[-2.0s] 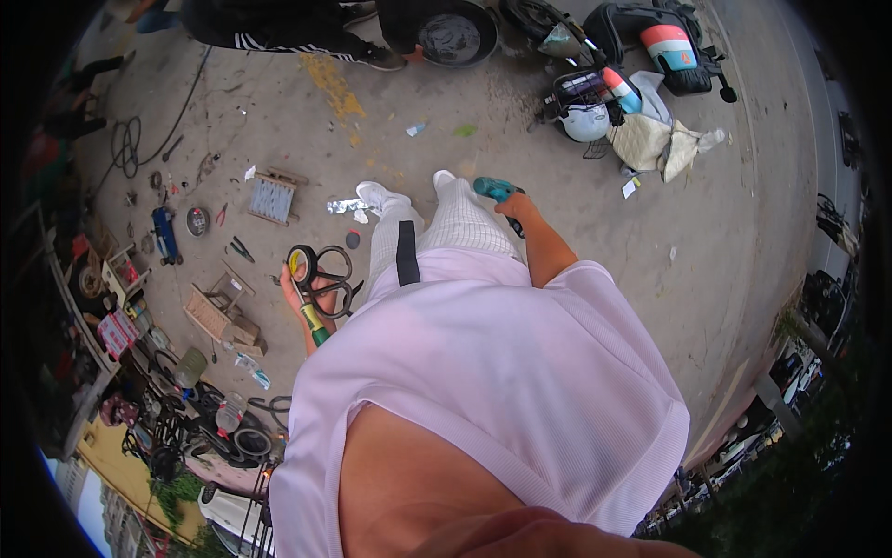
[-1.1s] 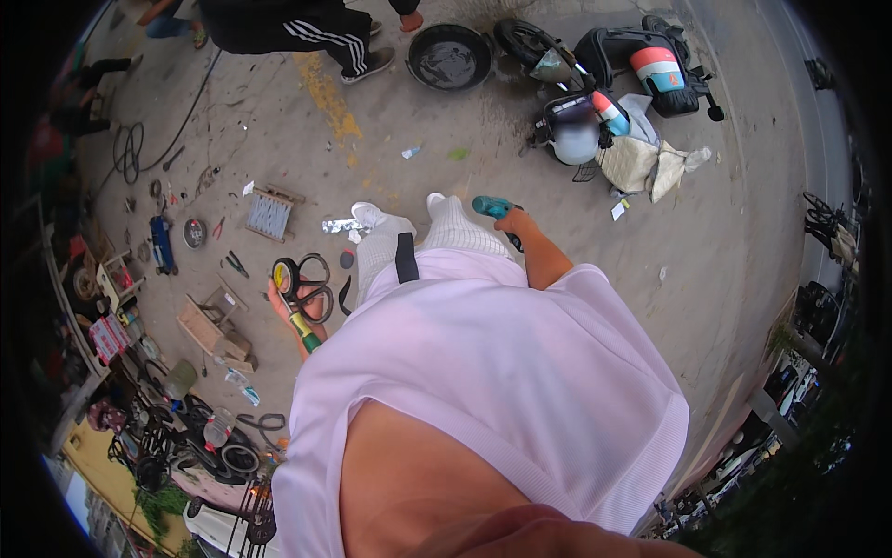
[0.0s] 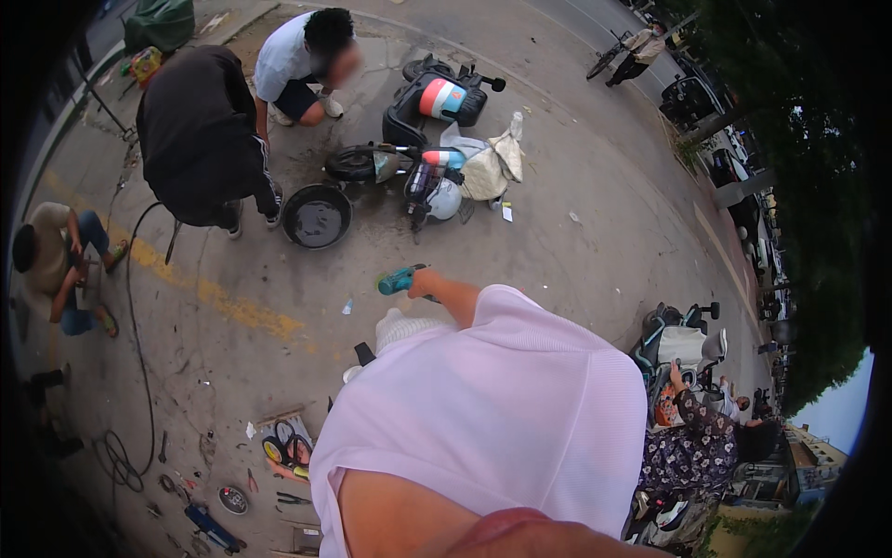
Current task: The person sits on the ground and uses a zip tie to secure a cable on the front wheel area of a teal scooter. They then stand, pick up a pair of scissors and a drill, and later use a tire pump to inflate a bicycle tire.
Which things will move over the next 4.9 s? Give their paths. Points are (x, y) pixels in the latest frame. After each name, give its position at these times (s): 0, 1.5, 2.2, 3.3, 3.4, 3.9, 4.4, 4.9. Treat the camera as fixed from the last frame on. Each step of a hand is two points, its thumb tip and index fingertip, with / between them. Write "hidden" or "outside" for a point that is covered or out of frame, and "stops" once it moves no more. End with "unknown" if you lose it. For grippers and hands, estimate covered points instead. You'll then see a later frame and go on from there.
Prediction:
teal cordless drill: (401, 282) (209, 374) (171, 436) (218, 524) (224, 529) (240, 531) stops
bunch of scissors, green screwdriver and tape roll: (286, 451) (260, 521) (266, 542) (205, 479) (207, 480) (233, 509) (251, 533) (262, 542)
left hand: (272, 445)/(283, 442) (290, 527)/(289, 519) (293, 540)/(286, 532) (215, 473)/(211, 465) (214, 475)/(209, 467) (240, 501)/(235, 494) (257, 526)/(252, 521) (278, 537)/(273, 534)
right hand: (414, 295)/(418, 286) (219, 369)/(219, 353) (173, 420)/(161, 410) (201, 518)/(207, 526) (208, 520)/(212, 529) (228, 519)/(226, 527) (241, 523)/(239, 517) (217, 494)/(219, 494)

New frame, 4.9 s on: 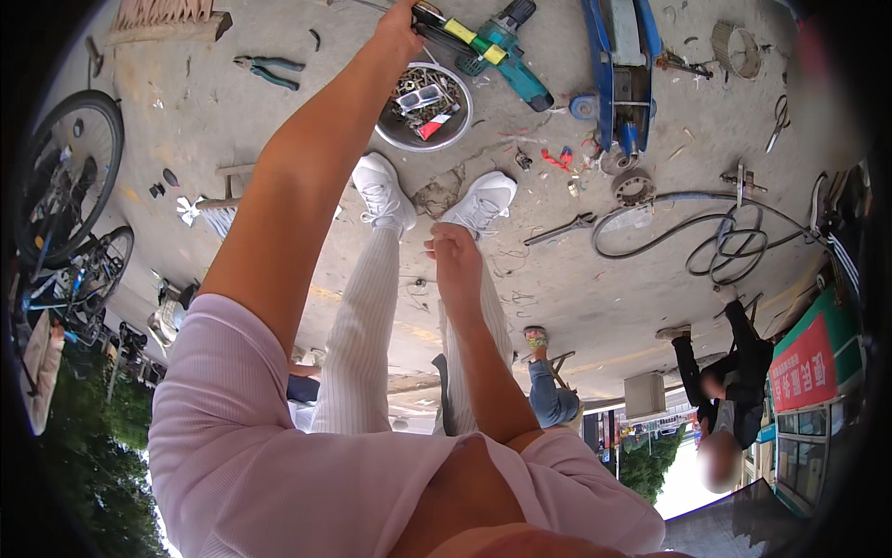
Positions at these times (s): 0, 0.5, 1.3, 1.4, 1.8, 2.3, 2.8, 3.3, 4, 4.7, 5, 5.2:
tire inflator with pressure gauge and hose: hidden hidden hidden hidden hidden hidden hidden hidden (717, 389) (747, 443) outside outside
left hand: outside/(419, 6) outside/(397, 9) (474, 311)/(469, 256) (433, 288)/(411, 235) (509, 557)/(534, 536) outside unknown
right hand: (436, 237)/(436, 226) (402, 241)/(396, 237) (475, 280)/(432, 254) (529, 351)/(476, 306) unknown

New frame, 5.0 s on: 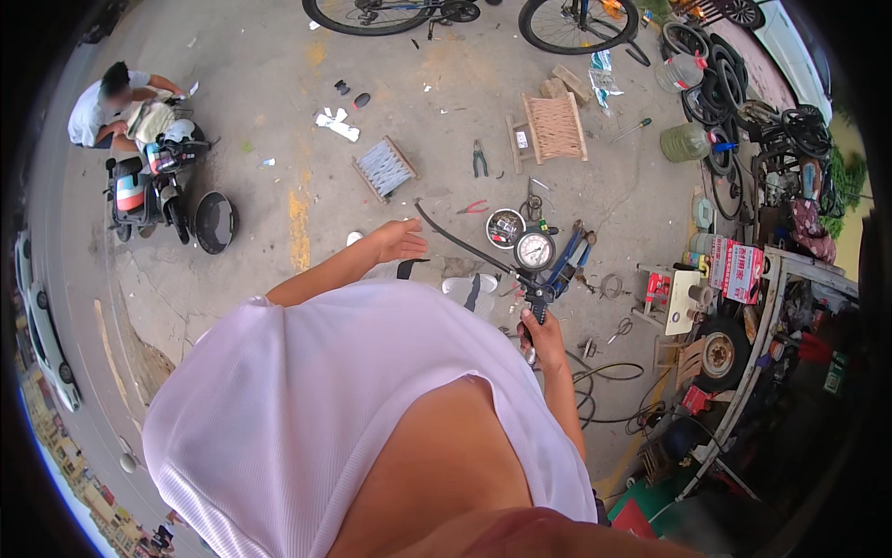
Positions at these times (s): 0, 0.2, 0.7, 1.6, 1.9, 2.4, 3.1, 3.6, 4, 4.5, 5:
tire inflator with pressure gauge and hose: (535, 285) (442, 218) (306, 131) (278, 136) (232, 121) (220, 71) (282, 42) (286, 27) (279, 27) (275, 20) (274, 30)
left hand: (419, 215)/(423, 228) (341, 158)/(363, 172) (229, 145)/(235, 145) (235, 91)/(238, 98) (227, 45)/(229, 53) (192, 36)/(199, 37) (238, 7)/(234, 13) (254, 7)/(250, 9) (255, 4)/(250, 7) (258, 1)/(252, 5) outside
right hand: (526, 305)/(526, 314) (435, 252)/(439, 264) (301, 148)/(311, 161) (264, 147)/(274, 155) (211, 131)/(216, 142) (205, 81)/(210, 93) (287, 70)/(295, 75) (298, 36)/(302, 37) (273, 33)/(278, 33) (269, 62)/(277, 64) (266, 55)/(290, 51)

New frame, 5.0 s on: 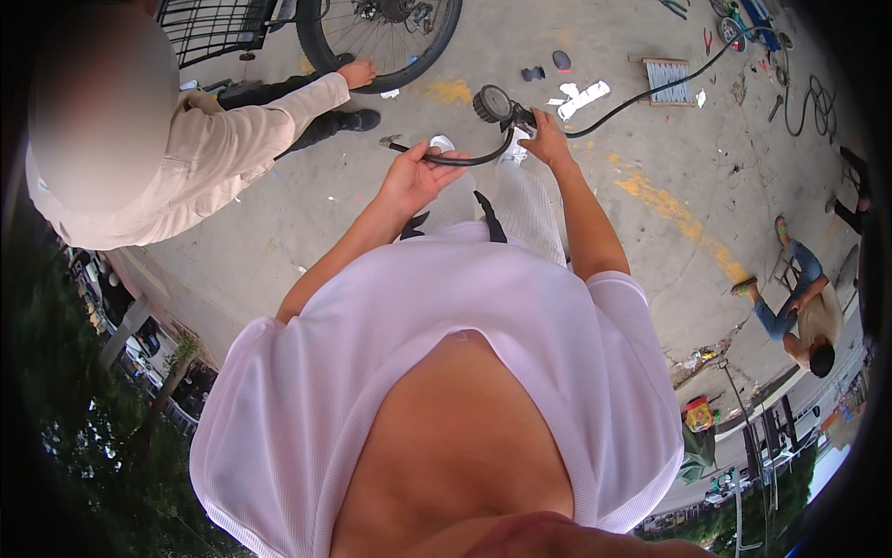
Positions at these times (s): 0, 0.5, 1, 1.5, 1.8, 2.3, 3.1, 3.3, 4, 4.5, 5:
tire inflator with pressure gauge and hose: (514, 116) (540, 127) (562, 143) (565, 131) (571, 137) (574, 141) (573, 139) (572, 138) (563, 133) (558, 128) (517, 114)
left hand: (421, 140)/(433, 152) (404, 129)/(423, 140) (433, 128)/(450, 141) (418, 137)/(430, 140) (425, 134)/(435, 137) (430, 144)/(439, 149) (429, 132)/(439, 136) (428, 133)/(438, 136) (418, 145)/(428, 147) (415, 128)/(418, 127) (401, 119)/(405, 114)
right hand: (521, 143)/(532, 109) (546, 159)/(557, 129) (565, 169)/(578, 150) (565, 157)/(582, 139) (571, 162)/(589, 144) (572, 166)/(588, 148) (573, 167)/(590, 148) (572, 165)/(589, 147) (566, 161)/(583, 140) (559, 152)/(579, 134) (526, 124)/(545, 115)

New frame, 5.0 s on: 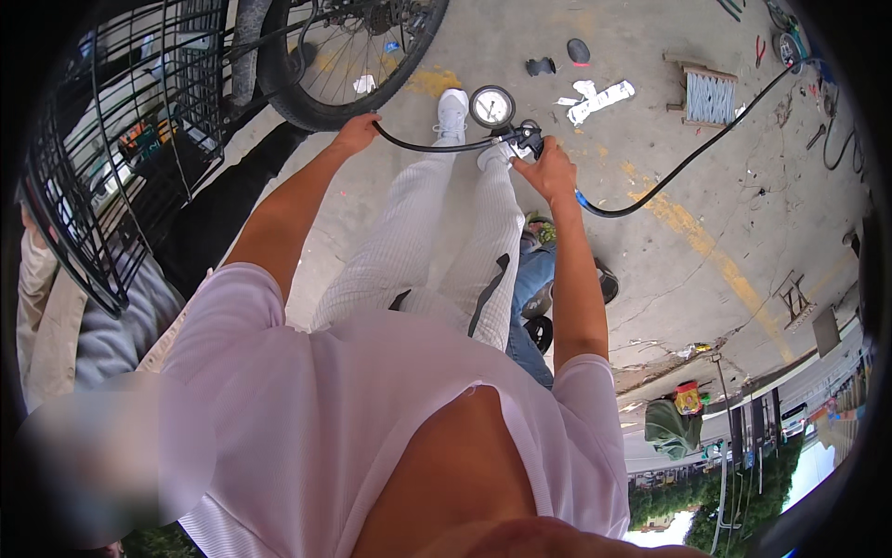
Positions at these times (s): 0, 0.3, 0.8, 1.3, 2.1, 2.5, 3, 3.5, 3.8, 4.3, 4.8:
tire inflator with pressure gauge and hose: (514, 134) (510, 110) (510, 81) (513, 86) (500, 86) (495, 89) (482, 73) stops
left hand: (376, 129)/(382, 120) (374, 100)/(378, 95) (368, 89)/(370, 88) (371, 84)/(368, 86) (367, 79)/(359, 79) (376, 90)/(377, 86) (361, 82)/(360, 80) (362, 82)/(360, 81) (360, 81)/(357, 81) (364, 84)/(364, 83) (368, 84)/(369, 83)
right hand: (519, 162)/(548, 147) (508, 133)/(535, 125) (505, 98)/(531, 98) (509, 104)/(533, 104) (497, 105)/(522, 102) (495, 107)/(521, 105) (483, 96)/(509, 92) stops

